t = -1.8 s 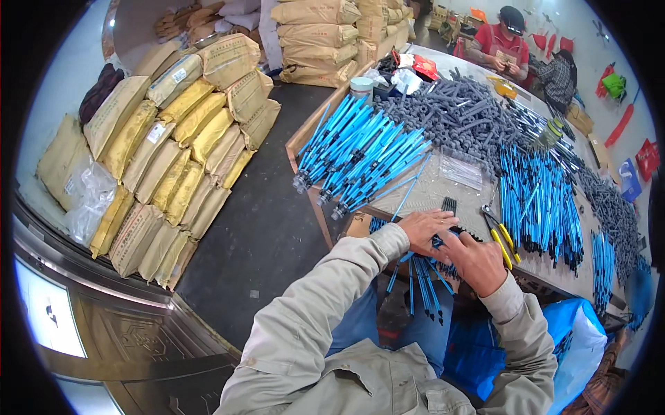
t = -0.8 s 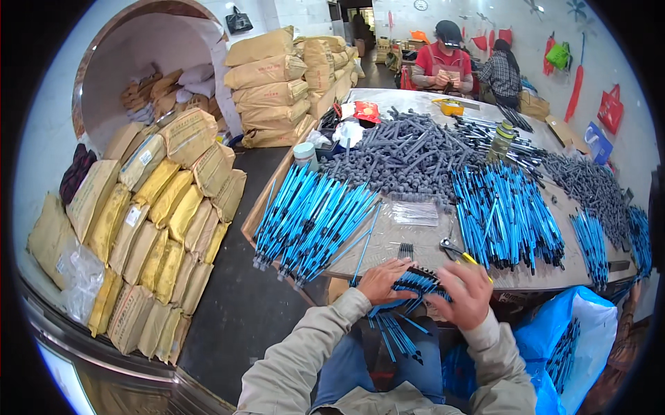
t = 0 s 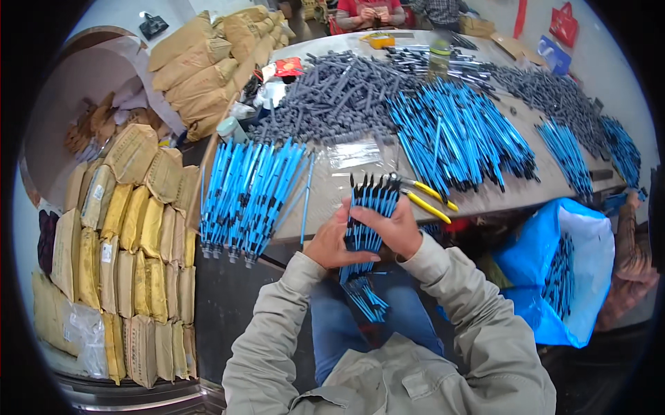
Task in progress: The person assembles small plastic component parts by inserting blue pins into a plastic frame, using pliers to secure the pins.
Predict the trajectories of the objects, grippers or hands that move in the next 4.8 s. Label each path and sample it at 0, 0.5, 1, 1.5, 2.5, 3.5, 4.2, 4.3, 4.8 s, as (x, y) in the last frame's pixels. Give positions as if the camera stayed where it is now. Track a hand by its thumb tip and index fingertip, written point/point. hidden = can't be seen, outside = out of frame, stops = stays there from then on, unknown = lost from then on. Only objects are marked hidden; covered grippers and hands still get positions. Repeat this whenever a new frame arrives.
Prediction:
bundle of blue ribs strung on wires: (365, 241) (403, 303) (397, 306) (399, 294) (411, 301) (401, 312) stops
gray slotted plastic hub: hidden hidden hidden hidden (355, 239) (368, 277) (376, 274) stops
left hand: (373, 257)/(370, 226) (406, 319)/(407, 310) (326, 175)/(326, 168) (324, 140)/(325, 134) (363, 226)/(365, 226) (354, 270)/(365, 264) (360, 271)/(369, 263) (366, 277)/(371, 262) (384, 290)/(372, 261)
right hand: (357, 216)/(348, 207) (396, 278)/(385, 270) (387, 296)/(376, 290) (389, 289)/(379, 281) (404, 287)/(397, 283) (390, 305)/(381, 297) stops

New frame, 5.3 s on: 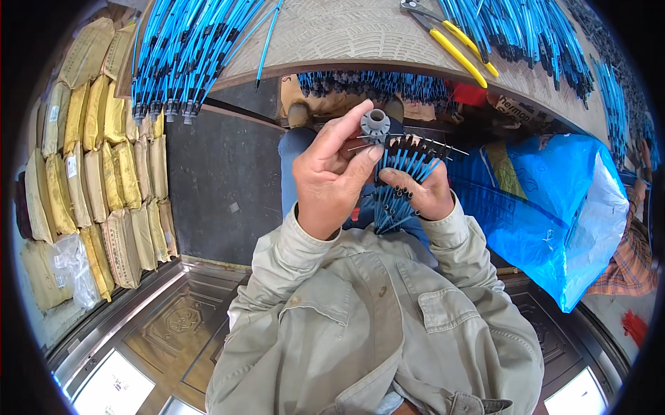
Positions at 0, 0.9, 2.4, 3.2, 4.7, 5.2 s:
bundle of blue ribs strung on wires: (399, 187) (400, 190) (392, 191) (393, 194) (401, 199) (393, 203)
gray slotted plastic hub: (375, 126) (381, 129) (360, 130) (366, 133) (379, 146) (378, 157)
left hand: (380, 151)/(364, 105) (379, 156)/(369, 114) (358, 146)/(357, 116) (368, 150)/(363, 118) (382, 166)/(381, 134) (380, 174)/(375, 138)
right hand: (385, 175)/(377, 159) (385, 178)/(383, 157) (394, 176)/(402, 135) (459, 151)/(455, 139) (384, 188)/(397, 154) (382, 195)/(393, 167)

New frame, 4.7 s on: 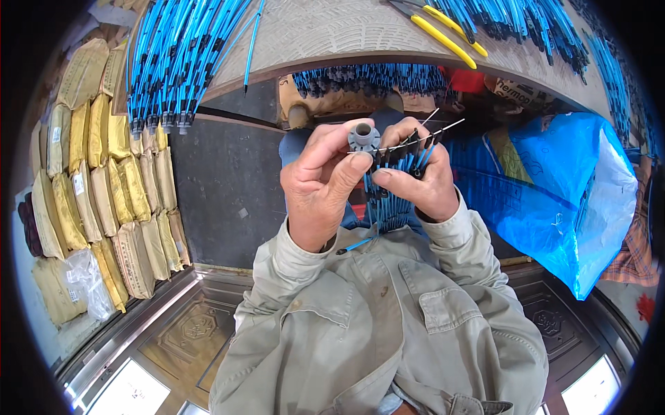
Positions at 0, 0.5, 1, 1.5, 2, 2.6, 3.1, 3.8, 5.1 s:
bundle of blue ribs strung on wires: (393, 191) (384, 195) (384, 199) (382, 197) (372, 200) (373, 198) (366, 205) (368, 212) (361, 207)
gray slotted plastic hub: (364, 138) (363, 149) (356, 153) (355, 161) (339, 164) (336, 167) (344, 171) (337, 196) (335, 197)
left hand: (367, 157)/(365, 125) (367, 166)/(358, 130) (363, 174)/(356, 135) (358, 176)/(353, 141) (337, 181)/(345, 145) (325, 184)/(349, 144) (334, 191)/(356, 156) (323, 213)/(343, 179) (324, 213)/(342, 184)
right hand: (375, 181)/(386, 145) (372, 188)/(383, 158) (367, 196)/(383, 160) (368, 200)/(377, 166) (362, 196)/(369, 168) (362, 194)/(358, 166) (360, 199)/(365, 170) (365, 218)/(366, 194) (362, 214)/(352, 187)

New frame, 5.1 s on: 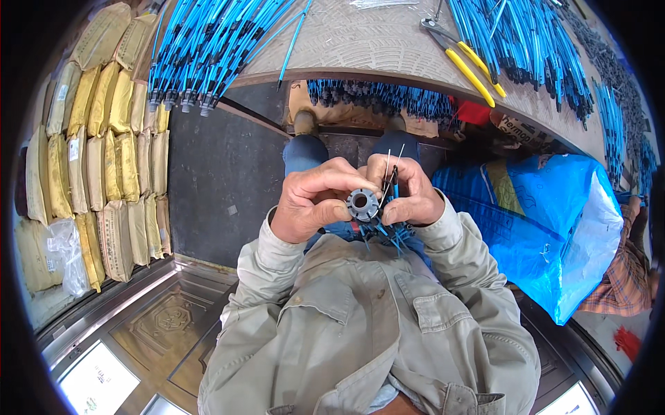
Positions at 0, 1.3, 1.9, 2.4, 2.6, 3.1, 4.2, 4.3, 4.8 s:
bundle of blue ribs strung on wires: (384, 216) (422, 232) (408, 227) (392, 208) (390, 193) (394, 183) (388, 191) stops
gray slotted plastic hub: (363, 203) (402, 256) (395, 207) (363, 174) (362, 153) (376, 135) (370, 119) (368, 119) (376, 126)
left hand: (354, 216)/(368, 192) (403, 287)/(416, 250) (392, 241)/(395, 185) (362, 191)/(357, 162) (361, 167)/(356, 145) (381, 151)/(369, 131) (375, 132)/(367, 113) (376, 131)/(367, 113) (379, 139)/(370, 120)
right hand: (386, 222)/(375, 197) (414, 272)/(402, 245) (382, 233)/(409, 222) (370, 229)/(389, 198) (387, 223)/(417, 193) (379, 206)/(395, 197) (376, 270)/(366, 238) (376, 270)/(367, 236) (404, 238)/(398, 213)

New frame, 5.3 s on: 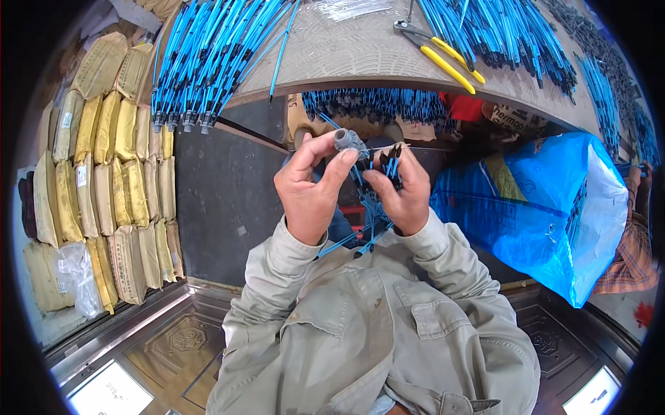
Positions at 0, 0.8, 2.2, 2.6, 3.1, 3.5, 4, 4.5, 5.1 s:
bundle of blue ribs strung on wires: (374, 192) (363, 186) (381, 181) (384, 184) (391, 185) (401, 187) (412, 188) (406, 194) (384, 194)
gray slotted plastic hub: (349, 142) (339, 140) (359, 113) (364, 113) (377, 116) (402, 110) (420, 110) (419, 110) (393, 117)
left hand: (350, 154)/(342, 136) (334, 148)/(336, 128) (366, 121)/(356, 108) (372, 122)/(362, 110) (389, 124)/(378, 114) (416, 122)/(398, 112) (433, 124)/(414, 113) (431, 124)/(411, 111) (399, 132)/(390, 118)
right hand: (365, 178)/(377, 159) (359, 171)/(369, 157) (371, 229)/(407, 166) (371, 224)/(406, 187) (393, 221)/(396, 216) (397, 239)/(410, 200) (407, 216)/(418, 197) (390, 241)/(389, 232) (451, 199)/(459, 171)

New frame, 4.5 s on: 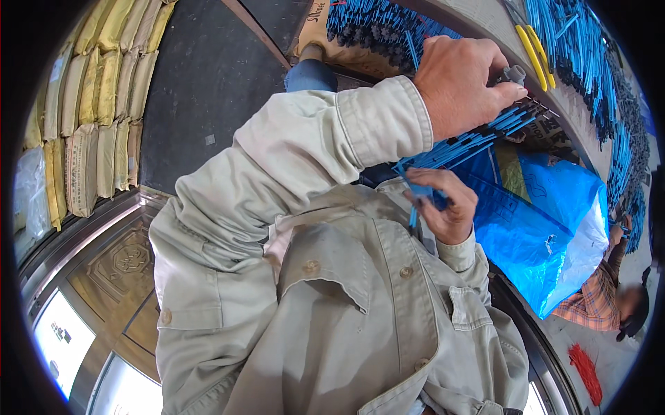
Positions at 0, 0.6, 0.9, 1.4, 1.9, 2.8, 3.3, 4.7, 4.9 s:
bundle of blue ribs strung on wires: (457, 148) (447, 139) (446, 129) (444, 125) (437, 123) (441, 119) (443, 120) (450, 124) (454, 132)
gray slotted plastic hub: (511, 78) (492, 69) (466, 66) (449, 73) (440, 68) (451, 64) (453, 64) (450, 67) (458, 82)
left hand: (520, 97)/(499, 74) (496, 86)/(483, 67) (466, 78)/(464, 61) (445, 82)/(445, 63) (439, 75)/(438, 55) (447, 70)/(446, 50) (449, 69)/(445, 47) (448, 70)/(445, 50) (453, 81)/(452, 61)
right hand: (411, 192)/(415, 182) (497, 174)/(509, 151) (449, 130)/(460, 108) (434, 120)/(445, 111) (431, 121)/(432, 119) (435, 101)/(443, 101) (443, 99)/(445, 89) (449, 111)/(442, 101) (447, 123)/(444, 106)

